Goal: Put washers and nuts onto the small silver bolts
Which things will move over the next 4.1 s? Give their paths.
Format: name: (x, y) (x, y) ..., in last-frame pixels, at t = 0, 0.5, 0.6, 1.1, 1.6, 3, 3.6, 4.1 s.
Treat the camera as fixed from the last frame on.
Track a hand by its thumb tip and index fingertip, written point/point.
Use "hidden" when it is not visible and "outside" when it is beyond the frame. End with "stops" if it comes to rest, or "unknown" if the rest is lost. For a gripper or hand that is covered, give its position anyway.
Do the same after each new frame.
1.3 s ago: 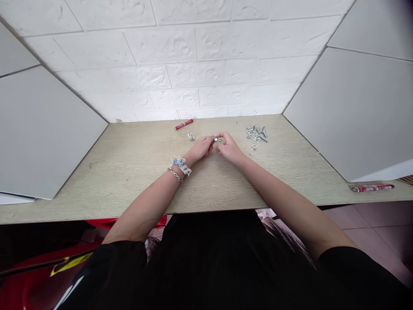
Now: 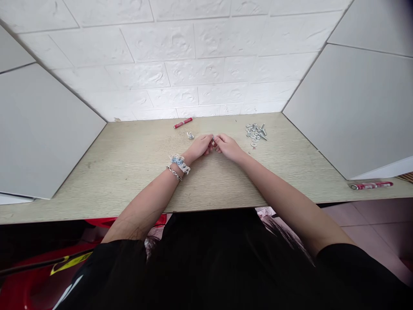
right hand: (213, 138)/(214, 144) (216, 134)/(215, 143) (215, 135)/(214, 146) (214, 137)/(215, 139) (212, 142)/(215, 134) (215, 133)/(216, 140) (214, 135)/(216, 138) (214, 142)/(215, 136)

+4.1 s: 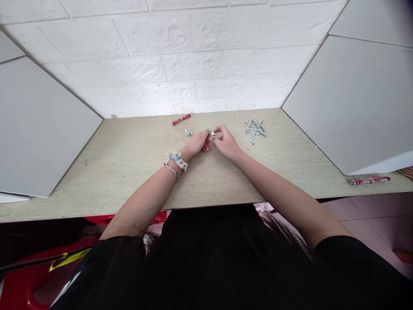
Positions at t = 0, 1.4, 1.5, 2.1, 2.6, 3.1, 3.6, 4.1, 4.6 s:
right hand: (212, 138)/(213, 133) (209, 138)/(214, 131) (210, 135)/(214, 131) (212, 130)/(213, 140) (214, 135)/(214, 133) (215, 138)/(212, 132) (217, 122)/(213, 136) (214, 123)/(217, 143) (212, 131)/(215, 139)

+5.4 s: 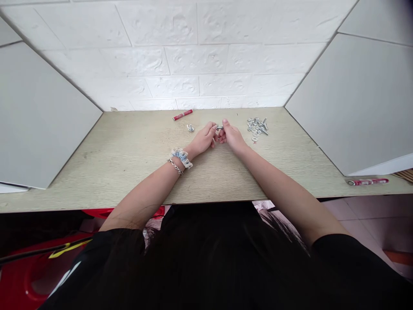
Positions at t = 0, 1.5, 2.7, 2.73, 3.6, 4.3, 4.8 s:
right hand: (221, 117)/(220, 133) (220, 117)/(221, 130) (217, 127)/(218, 128) (217, 127)/(218, 128) (217, 121)/(218, 128) (222, 115)/(224, 134) (212, 129)/(219, 128)

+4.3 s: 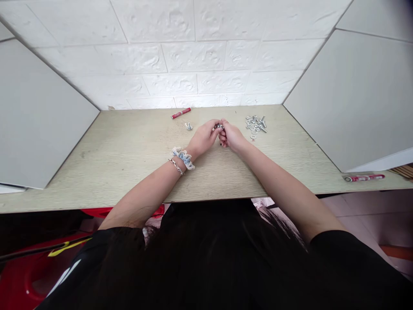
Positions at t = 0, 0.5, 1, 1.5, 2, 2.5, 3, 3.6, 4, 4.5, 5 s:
small silver bolt: (219, 127) (215, 127) (219, 126) (221, 127) (215, 124) (214, 128) (224, 129) (218, 125) (213, 123) stops
left hand: (219, 129)/(223, 126) (211, 123)/(215, 128) (215, 124)/(219, 122) (219, 127)/(224, 123) (213, 121)/(216, 124) (213, 122)/(215, 124) (223, 131)/(228, 126) (218, 126)/(222, 122) (213, 121)/(214, 120) (209, 116)/(211, 121) (212, 116)/(215, 123)
right hand: (220, 113)/(222, 132) (210, 127)/(217, 126) (221, 113)/(217, 129) (222, 112)/(222, 132) (214, 120)/(216, 127) (216, 125)/(220, 120) (224, 111)/(217, 131) (219, 114)/(220, 133) (213, 121)/(215, 127) (218, 128)/(220, 127) (219, 135)/(222, 135)

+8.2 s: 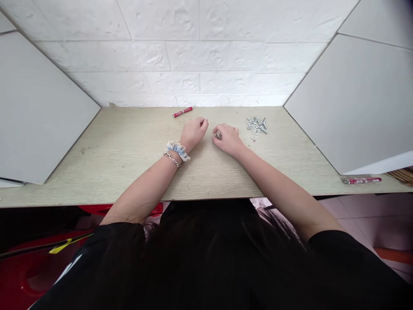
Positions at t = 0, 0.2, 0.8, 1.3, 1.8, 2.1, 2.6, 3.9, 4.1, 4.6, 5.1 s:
small silver bolt: (217, 134) hidden hidden hidden hidden (239, 126) stops
small silver bolt with nut: hidden hidden hidden hidden (209, 123) (211, 126) (216, 126) stops
left hand: (205, 120)/(203, 130) (205, 120)/(203, 130) (195, 125)/(190, 117) (192, 123)/(189, 122) (211, 124)/(208, 123) (214, 127)/(212, 127) (219, 131)/(218, 127) stops
right hand: (214, 138)/(212, 135) (211, 138)/(208, 133) (234, 127)/(233, 127) (231, 125)/(232, 116) (217, 125)/(219, 129) (214, 127)/(221, 133) (218, 118)/(219, 133) (218, 130)/(217, 127) (220, 121)/(217, 126) (216, 121)/(219, 124) (216, 120)/(214, 128)

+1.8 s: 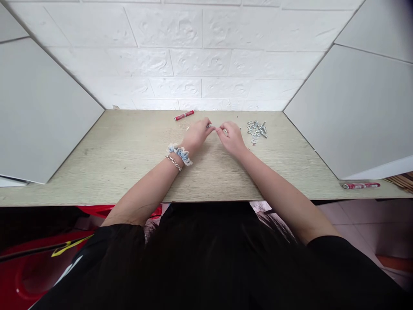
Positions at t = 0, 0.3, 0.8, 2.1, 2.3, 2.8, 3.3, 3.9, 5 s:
small silver bolt with nut: (210, 127) (212, 130) (217, 130) (217, 132) (219, 131) (217, 130) stops
left hand: (212, 127)/(209, 127) (215, 131)/(213, 130) (220, 134)/(219, 130) (221, 135)/(219, 132) (222, 135)/(221, 130) (220, 133)/(220, 129) (220, 133)/(220, 131) (220, 134)/(220, 131) (218, 133)/(219, 128)

